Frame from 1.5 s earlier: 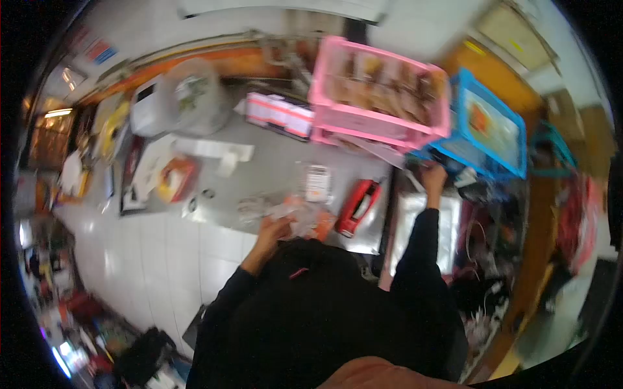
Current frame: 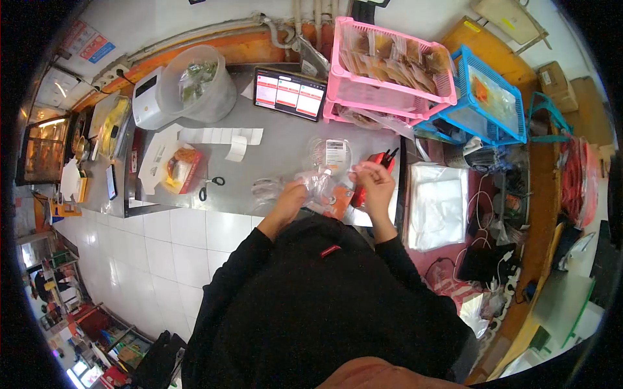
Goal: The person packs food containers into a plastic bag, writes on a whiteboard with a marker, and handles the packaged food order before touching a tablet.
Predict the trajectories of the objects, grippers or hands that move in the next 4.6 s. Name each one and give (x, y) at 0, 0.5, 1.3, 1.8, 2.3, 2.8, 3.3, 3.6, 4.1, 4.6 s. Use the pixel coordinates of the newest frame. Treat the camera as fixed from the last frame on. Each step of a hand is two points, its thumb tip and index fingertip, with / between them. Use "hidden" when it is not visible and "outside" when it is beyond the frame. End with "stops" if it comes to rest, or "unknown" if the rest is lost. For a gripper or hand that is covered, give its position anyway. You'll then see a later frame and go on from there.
orange food box in a clear plastic bag: (326, 194) (317, 201) stops
left hand: (309, 192)/(321, 183) (302, 186)/(303, 184) (312, 195)/(308, 188) (317, 183)/(312, 182) (317, 183)/(311, 183) (316, 181)/(310, 182) (316, 181)/(311, 182) (315, 179)/(311, 181) (317, 180)/(314, 176) (316, 182)/(316, 176)
right hand: (361, 169)/(362, 164) (329, 184)/(332, 182) (327, 178)/(330, 182) (321, 182)/(322, 174) (322, 181)/(322, 174) (320, 181)/(320, 174) (320, 180)/(320, 173) (319, 181)/(319, 175) (327, 178)/(321, 180) (326, 176)/(323, 179)

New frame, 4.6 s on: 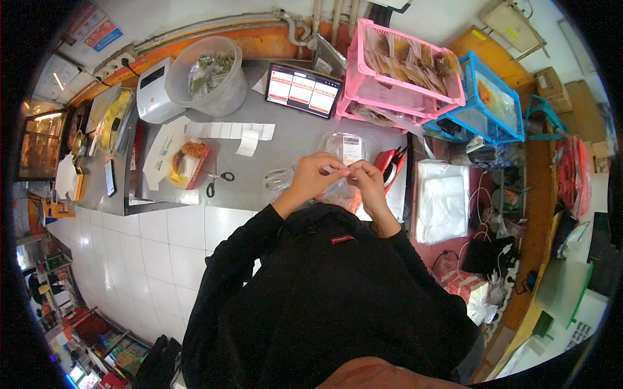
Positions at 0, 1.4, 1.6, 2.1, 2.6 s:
orange food box in a clear plastic bag: (340, 194) (321, 197) (301, 206) (272, 222) (267, 246)
small clear plastic bag with contents: (278, 181) (270, 175) (279, 181) (278, 198) (287, 210)
left hand: (344, 175)/(344, 168) (292, 194)/(293, 184) (282, 209)/(281, 198) (278, 223)/(276, 214) (279, 220)/(277, 212)
right hand: (352, 170)/(349, 172) (326, 206)/(326, 198) (312, 228)/(305, 225) (282, 270)/(264, 272) (268, 293)/(254, 298)

